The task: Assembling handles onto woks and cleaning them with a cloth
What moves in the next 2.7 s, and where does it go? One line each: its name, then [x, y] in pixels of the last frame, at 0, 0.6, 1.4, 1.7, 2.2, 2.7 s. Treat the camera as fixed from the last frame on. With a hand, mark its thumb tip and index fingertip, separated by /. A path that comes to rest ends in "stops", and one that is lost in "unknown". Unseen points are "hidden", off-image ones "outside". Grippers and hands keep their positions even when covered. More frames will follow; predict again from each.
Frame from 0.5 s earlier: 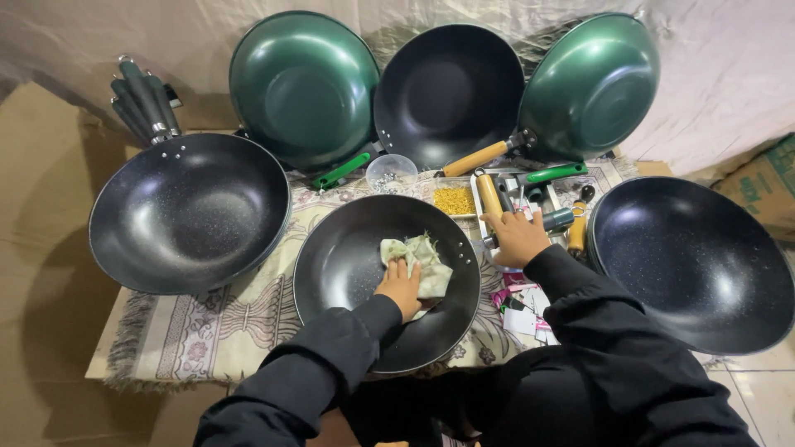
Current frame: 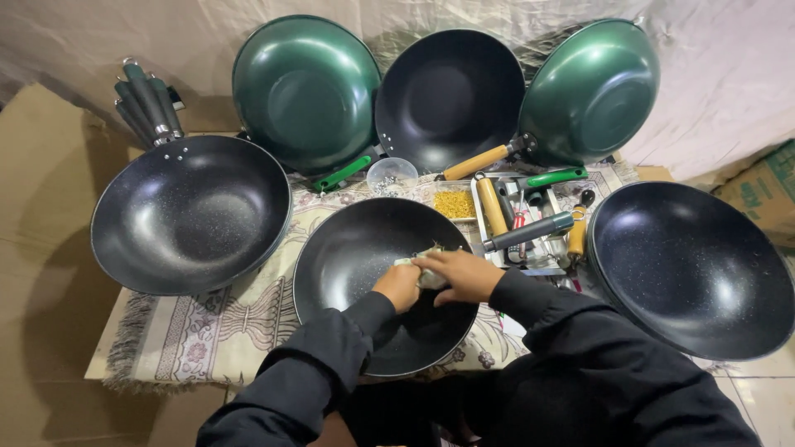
pale crumpled cleaning cloth: [426, 269] [446, 245] [532, 217] [534, 217] [539, 219] [543, 220]
left hand: [416, 281]/[418, 278] [425, 255]/[425, 237] [429, 292]/[420, 257] stops
right hand: [436, 303]/[414, 261] [459, 253]/[437, 235] [540, 219]/[527, 204] [471, 244]/[470, 233] [519, 212]/[527, 210] [554, 229]/[539, 208]

